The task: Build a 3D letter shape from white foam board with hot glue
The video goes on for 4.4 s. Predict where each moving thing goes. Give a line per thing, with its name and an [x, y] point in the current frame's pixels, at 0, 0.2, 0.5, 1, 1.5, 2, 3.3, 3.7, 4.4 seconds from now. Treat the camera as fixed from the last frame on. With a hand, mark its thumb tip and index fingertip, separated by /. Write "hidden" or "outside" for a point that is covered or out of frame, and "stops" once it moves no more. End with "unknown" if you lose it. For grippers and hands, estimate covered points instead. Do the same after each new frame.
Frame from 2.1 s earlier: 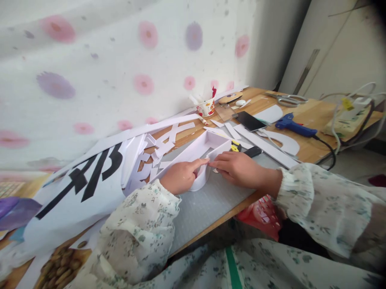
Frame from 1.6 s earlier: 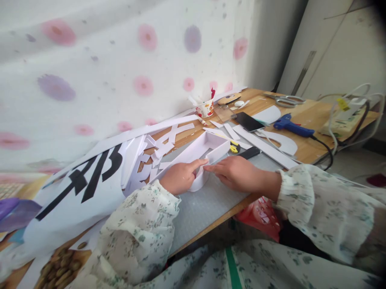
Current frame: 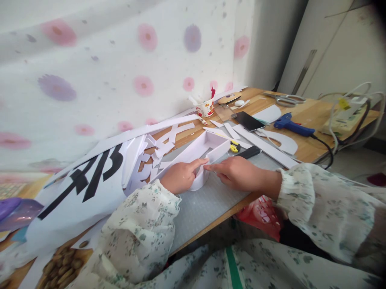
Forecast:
right hand: [219, 174]/[204, 168] [222, 161]/[210, 156] [226, 158]/[212, 151] [226, 159]/[212, 155] [214, 150]/[212, 153] [214, 149]/[214, 156] [215, 152]/[212, 153] [222, 148]/[217, 149] [225, 151]/[218, 151]

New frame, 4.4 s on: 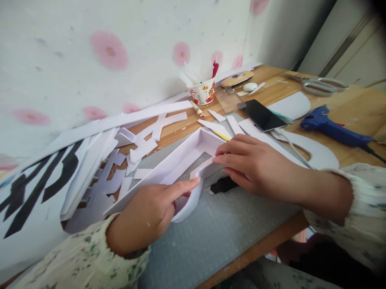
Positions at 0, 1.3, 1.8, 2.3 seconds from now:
white foam board 3D letter: [183, 167] [187, 174] [185, 174] [184, 171]
right hand: [226, 169]/[216, 167] [212, 224]/[192, 217] [213, 218]/[188, 205] [212, 218]/[186, 204]

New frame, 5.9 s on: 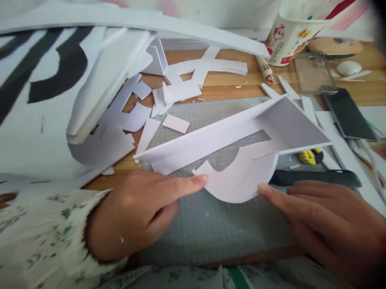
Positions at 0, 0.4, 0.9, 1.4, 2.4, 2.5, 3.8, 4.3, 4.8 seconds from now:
white foam board 3D letter: [236, 150] [236, 154] [237, 154] [234, 157] [226, 160] [225, 164] [222, 164] stops
left hand: [177, 192]/[211, 183] [177, 185]/[206, 181] [175, 182]/[210, 181] [177, 182]/[207, 179] unknown
right hand: [287, 211]/[259, 186] [282, 210]/[256, 187] [280, 208]/[255, 186] [277, 206]/[255, 188] [259, 200]/[257, 181] [262, 200]/[256, 177] [229, 213]/[239, 206] [225, 208]/[241, 208] [226, 209]/[238, 203]

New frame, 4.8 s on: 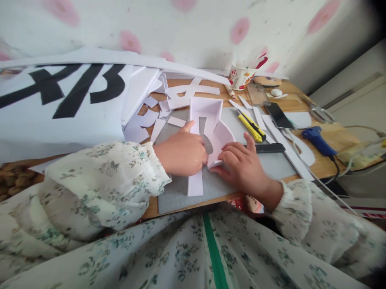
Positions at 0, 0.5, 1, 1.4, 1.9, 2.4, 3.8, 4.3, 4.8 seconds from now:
black utility knife: [268, 148] [248, 148] [242, 147] [255, 142] [253, 186] [254, 189] [239, 181] stops
left hand: [198, 159]/[200, 169] [204, 149]/[215, 149] [218, 155]/[235, 162] [221, 158]/[230, 163] [221, 137]/[240, 149] [215, 143]/[238, 153] stops
right hand: [213, 166]/[220, 162] [260, 156]/[253, 146] [259, 151]/[247, 141] [271, 147]/[260, 135] [277, 199]/[259, 175] [267, 196]/[249, 171] [257, 201]/[242, 175] stops

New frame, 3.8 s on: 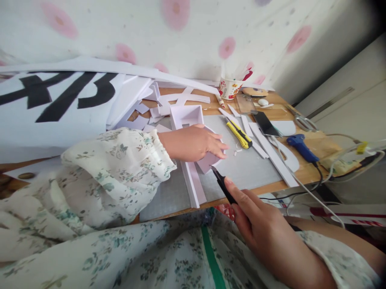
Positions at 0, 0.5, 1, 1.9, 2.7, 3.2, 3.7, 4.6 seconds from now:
black utility knife: [227, 189] [226, 192] [225, 189] [223, 190] [221, 191] stops
left hand: [202, 150]/[224, 161] [201, 151]/[224, 161] [202, 150]/[225, 160] [213, 155]/[225, 160] [213, 155]/[226, 160] [212, 155]/[225, 160] stops
right hand: [239, 208]/[225, 182] [242, 212]/[223, 184] [240, 210]/[224, 182] [235, 208]/[220, 183] [234, 209]/[219, 184] stops

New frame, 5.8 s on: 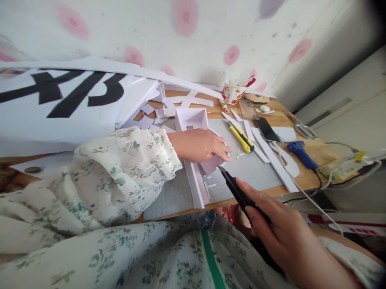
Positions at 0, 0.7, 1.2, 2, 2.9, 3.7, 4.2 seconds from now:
black utility knife: [246, 205] [247, 206] [247, 206] [233, 193] [230, 192] stops
right hand: [250, 208]/[236, 182] [248, 208]/[235, 181] [247, 208]/[234, 182] [246, 208]/[230, 182] [245, 213]/[230, 185] [245, 212]/[232, 183] [241, 211]/[228, 184]

